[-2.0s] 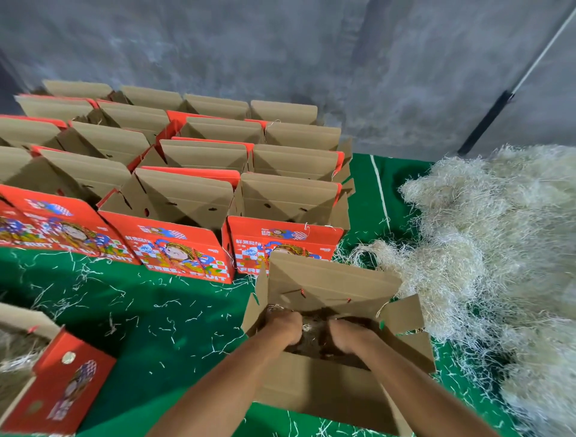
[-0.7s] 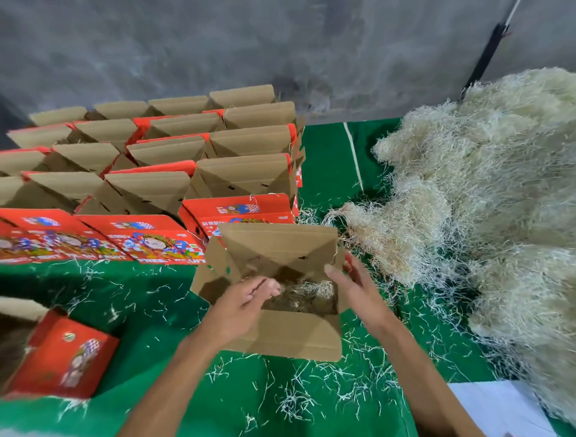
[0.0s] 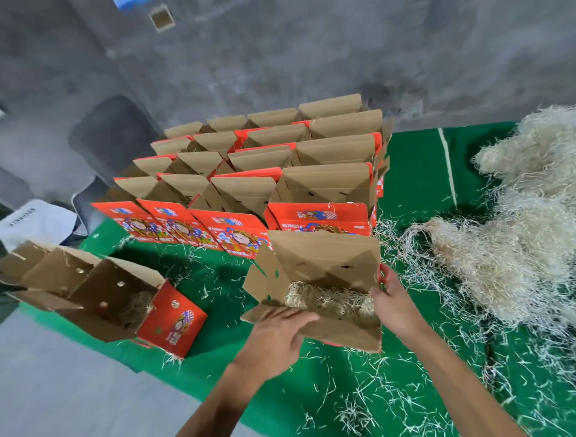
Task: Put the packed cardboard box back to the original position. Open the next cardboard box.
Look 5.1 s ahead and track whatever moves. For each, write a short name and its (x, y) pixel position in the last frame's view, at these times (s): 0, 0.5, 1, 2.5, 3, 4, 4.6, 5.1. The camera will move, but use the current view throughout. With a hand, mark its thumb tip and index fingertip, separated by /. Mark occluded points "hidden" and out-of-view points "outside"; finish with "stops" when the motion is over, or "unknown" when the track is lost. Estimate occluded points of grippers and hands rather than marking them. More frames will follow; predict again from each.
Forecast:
red printed cardboard fruit box: (320, 293) (286, 292) (235, 323) (203, 323) stops
red printed cardboard fruit box: (324, 203) (324, 203) (324, 203) (324, 203) (324, 203) (345, 258) (345, 260) (352, 252)
bunch of pale shredded paper filling: (331, 302) (289, 299) (246, 325) (193, 331) (193, 331) (193, 331) (193, 331) hidden
left hand: (300, 334)/(318, 312) (263, 310)/(266, 307) (205, 331)/(196, 335) (221, 260)/(224, 262) (293, 229)/(293, 209) (369, 259)/(339, 272) (362, 268)/(358, 283) (476, 247)/(473, 244)
right hand: (368, 285)/(370, 264) (318, 292)/(316, 278) (259, 317)/(255, 321) (232, 285)/(236, 265) (319, 221)/(339, 198) (428, 255)/(423, 260) (404, 274)/(399, 272) (471, 258)/(478, 244)

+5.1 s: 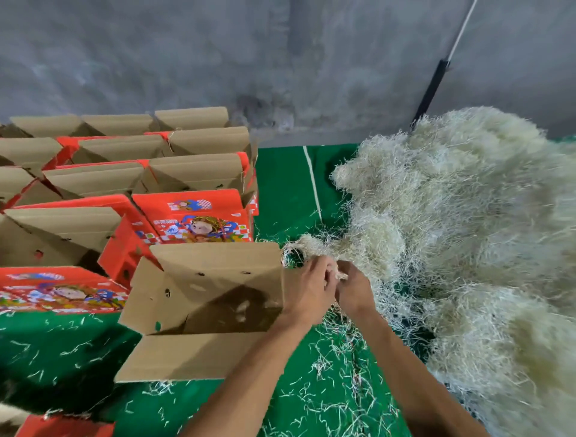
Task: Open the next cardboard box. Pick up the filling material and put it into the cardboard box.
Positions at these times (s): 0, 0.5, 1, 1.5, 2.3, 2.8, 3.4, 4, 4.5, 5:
bunch of pale shredded paper filling: (373, 241) (373, 241) (362, 206) (355, 124) (281, 167) (245, 227) (220, 223) (229, 226) (228, 256) (229, 265)
left hand: (334, 272)/(332, 268) (347, 262)/(347, 227) (354, 264)/(346, 251) (328, 169)/(334, 162) (211, 129)/(233, 150) (179, 221)/(172, 207) (105, 198)/(131, 200) (181, 227)/(189, 218) (179, 237)/(185, 222) (146, 207)/(152, 230)
right hand: (333, 279)/(337, 263) (364, 229)/(397, 212) (370, 195)/(381, 179) (360, 96)/(374, 85) (284, 145)/(310, 136) (246, 220)/(235, 214) (274, 190)/(264, 209) (210, 212)/(204, 205) (196, 219)/(188, 212) (245, 213)/(236, 230)

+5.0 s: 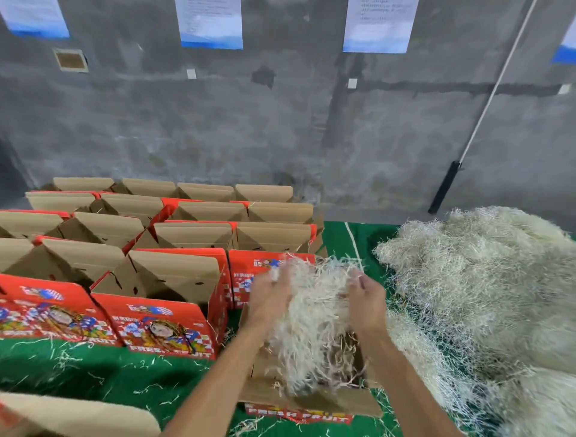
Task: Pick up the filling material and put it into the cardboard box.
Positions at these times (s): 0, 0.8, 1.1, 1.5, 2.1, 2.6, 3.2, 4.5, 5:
bunch of pale shredded paper filling: (313, 320) (324, 326) (312, 320) (312, 340) (317, 338) (309, 334) (302, 345) (307, 368) (307, 361)
left hand: (287, 262)/(287, 280) (316, 295)/(301, 293) (276, 275)/(282, 299) (293, 298)/(287, 320) (274, 334)/(274, 323) (312, 335)/(305, 306) (323, 375)/(324, 370) (273, 368)/(274, 366) (295, 381)/(293, 379)
right hand: (351, 275)/(343, 288) (340, 288)/(334, 293) (353, 279)/(345, 296) (334, 303)/(337, 324) (343, 338)/(340, 337) (310, 324)/(305, 322) (306, 305)/(309, 325) (329, 376)/(330, 374) (312, 321)/(333, 345)

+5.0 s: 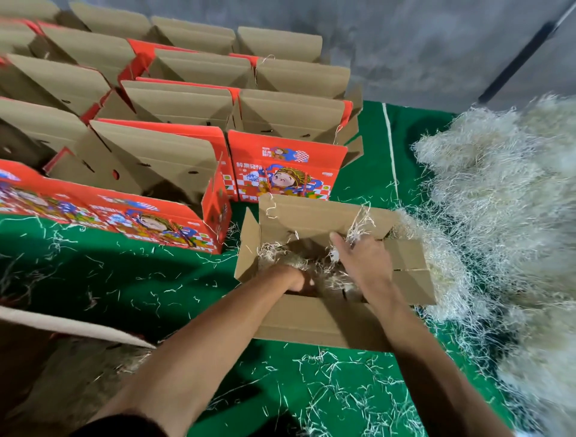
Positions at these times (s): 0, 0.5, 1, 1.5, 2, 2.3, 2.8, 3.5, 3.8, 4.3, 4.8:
bunch of pale shredded paper filling: (320, 272) (335, 268) (319, 273) (310, 272) (308, 274) (305, 276) (311, 275) (306, 282) (309, 274) (322, 274) (307, 273)
left hand: (304, 287)/(302, 282) (305, 258)/(302, 255) (305, 271)/(311, 271) (287, 278)/(284, 273) (280, 275)/(280, 271) (282, 272)/(280, 261) (284, 268)/(287, 268) (291, 257)/(296, 258) (273, 263)/(278, 260) (309, 274)/(310, 273) (277, 278)/(277, 272)
right hand: (333, 233)/(354, 262) (368, 229)/(365, 221) (340, 271)/(329, 272) (324, 276)/(325, 265) (314, 294)/(320, 283) (321, 267)/(315, 262) (347, 287)/(341, 286) (303, 274)/(303, 269) (327, 270)/(325, 266) (330, 260)/(321, 258) (322, 292)/(321, 266)

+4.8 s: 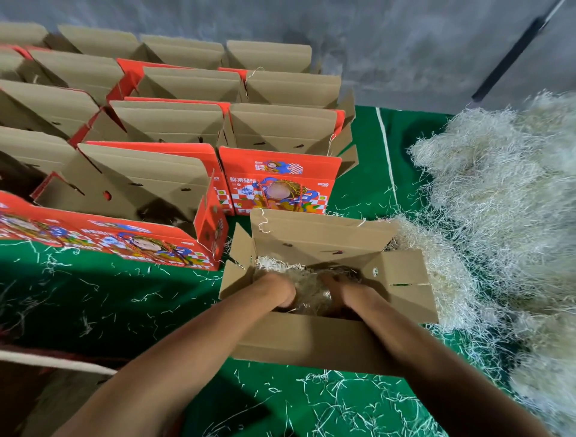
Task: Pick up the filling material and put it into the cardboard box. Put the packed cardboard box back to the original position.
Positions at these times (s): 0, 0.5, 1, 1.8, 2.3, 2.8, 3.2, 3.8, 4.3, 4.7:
red printed cardboard fruit box: (320, 290) (320, 290) (320, 290) (320, 290) (329, 295) (337, 305) (288, 344) (142, 337) outside outside
bunch of pale shredded paper filling: (309, 287) (307, 284) (308, 289) (316, 286) (290, 294) (315, 299) (245, 314) (123, 315) hidden hidden
left hand: (278, 294)/(279, 287) (277, 283)/(279, 271) (280, 282)/(281, 278) (299, 298)/(294, 294) (410, 317)/(403, 310) (364, 339)/(377, 330) (311, 353)/(316, 360) (183, 353)/(193, 356) (42, 314)/(61, 310) outside
right hand: (326, 306)/(324, 278) (313, 304)/(320, 298) (332, 286)/(326, 265) (336, 293)/(337, 298) (410, 287)/(405, 283) (407, 274)/(418, 250) (362, 295)/(359, 302) (245, 294)/(240, 296) (121, 280)/(127, 285) (21, 280)/(26, 286)

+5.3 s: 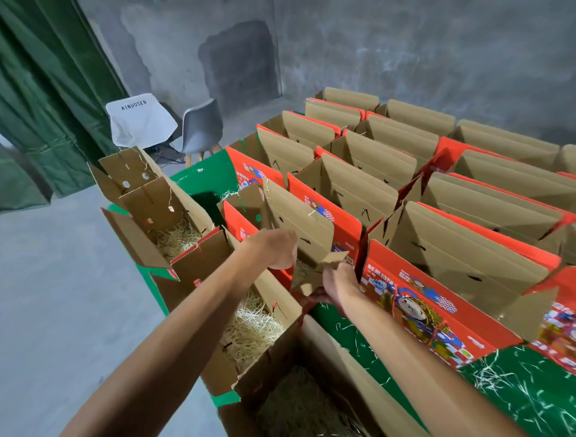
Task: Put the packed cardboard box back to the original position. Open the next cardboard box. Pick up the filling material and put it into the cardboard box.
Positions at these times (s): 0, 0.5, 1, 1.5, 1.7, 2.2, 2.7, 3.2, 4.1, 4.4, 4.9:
red printed cardboard fruit box: (279, 239) (255, 226) (255, 228) (255, 228) (255, 228) (255, 228) (255, 228) (255, 228) hidden hidden hidden
red printed cardboard fruit box: (450, 284) (450, 284) (450, 284) (449, 292) (476, 330) outside outside outside outside stops
bunch of pale shredded paper filling: hidden (249, 235) (268, 254) (268, 254) (268, 254) hidden hidden hidden hidden hidden hidden
left hand: (281, 253)/(289, 259) (293, 248)/(291, 240) (441, 278)/(463, 252) (493, 350)/(512, 353) (540, 401)/outside outside outside outside outside outside outside
right hand: (324, 268)/(322, 275) (300, 254)/(302, 257) (488, 287)/(491, 268) (549, 372)/(549, 353) outside outside outside outside outside outside outside

